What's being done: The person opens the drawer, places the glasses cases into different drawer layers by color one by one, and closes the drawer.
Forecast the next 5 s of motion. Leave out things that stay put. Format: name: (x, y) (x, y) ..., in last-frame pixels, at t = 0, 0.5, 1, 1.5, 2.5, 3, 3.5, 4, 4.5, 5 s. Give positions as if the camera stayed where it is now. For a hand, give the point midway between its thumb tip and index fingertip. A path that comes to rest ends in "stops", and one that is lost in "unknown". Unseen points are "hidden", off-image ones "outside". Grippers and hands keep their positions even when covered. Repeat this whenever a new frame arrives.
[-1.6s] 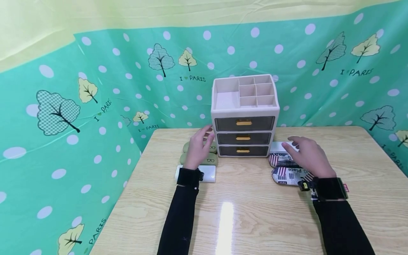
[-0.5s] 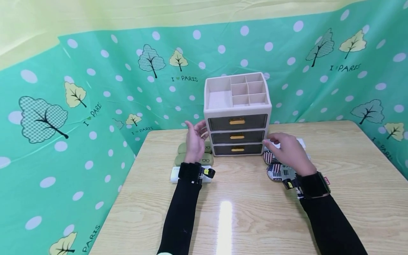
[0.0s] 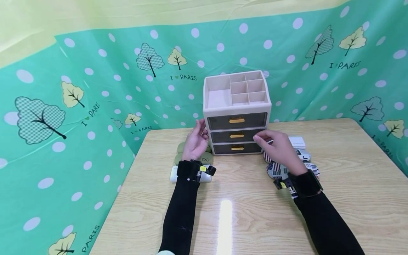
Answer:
translucent gray drawer with orange handle: (237, 121) (237, 121) (237, 121) (237, 121) (237, 123) (238, 124) (238, 126) (239, 128) (240, 131) (240, 132)
left hand: (198, 120) (203, 120) stops
right hand: (254, 137) (239, 123) (236, 121) (235, 121) (235, 123) (235, 126) (235, 128) (235, 132) (236, 135) (236, 139)

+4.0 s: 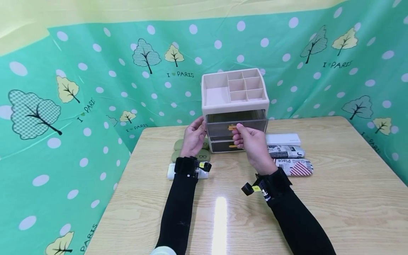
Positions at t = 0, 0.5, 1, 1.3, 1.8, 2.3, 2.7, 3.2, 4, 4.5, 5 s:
translucent gray drawer with orange handle: (237, 125) (237, 127) (238, 129) (238, 129) (238, 131) (239, 134) stops
right hand: (234, 128) (234, 132) (234, 135) (235, 137) (236, 140) (237, 143) (236, 145) (237, 147) (240, 160) (239, 172) (250, 168)

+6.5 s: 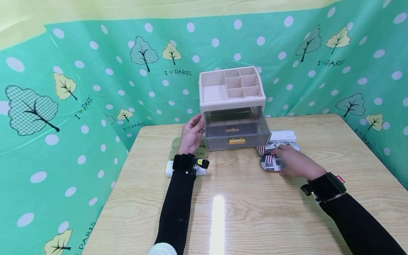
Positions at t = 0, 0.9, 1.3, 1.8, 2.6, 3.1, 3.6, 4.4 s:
newspaper and flag print glasses case (Place lettering): (283, 163) (283, 163) (288, 161) (294, 149) (302, 117) (294, 107) (269, 100) (232, 105)
right hand: (275, 166) (278, 166) (283, 163) (290, 152) (299, 118) (290, 109) (264, 103) (227, 109)

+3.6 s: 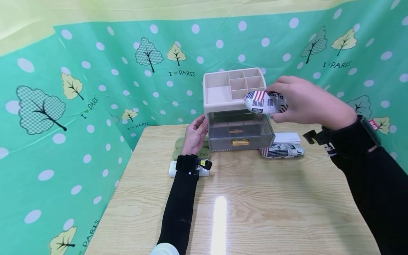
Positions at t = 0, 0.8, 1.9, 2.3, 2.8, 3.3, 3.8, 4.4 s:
newspaper and flag print glasses case (Place lettering): (273, 103) (235, 108) (238, 125) (237, 130) (236, 130) (236, 128) (236, 125) (235, 123)
right hand: (268, 105) (231, 110) (232, 130) (234, 133) (240, 133) (242, 130) (242, 128) (245, 127)

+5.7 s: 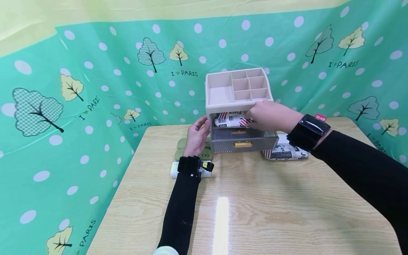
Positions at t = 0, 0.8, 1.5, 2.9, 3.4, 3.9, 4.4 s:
right hand: (248, 126) (262, 90) (287, 100) (277, 153) (279, 156) stops

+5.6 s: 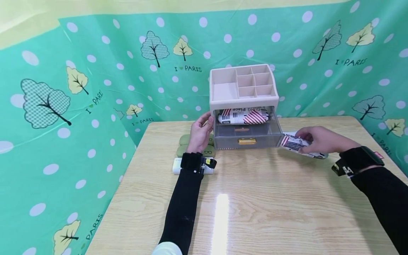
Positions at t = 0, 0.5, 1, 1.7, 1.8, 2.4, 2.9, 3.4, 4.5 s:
newspaper and flag print glasses case (Real lettering): (303, 146) (315, 124) (319, 103) (302, 85) (298, 85) (267, 92) (246, 107) (244, 121) (244, 128)
right hand: (297, 145) (310, 122) (316, 100) (301, 85) (296, 86) (264, 93) (242, 107) (238, 123) (238, 130)

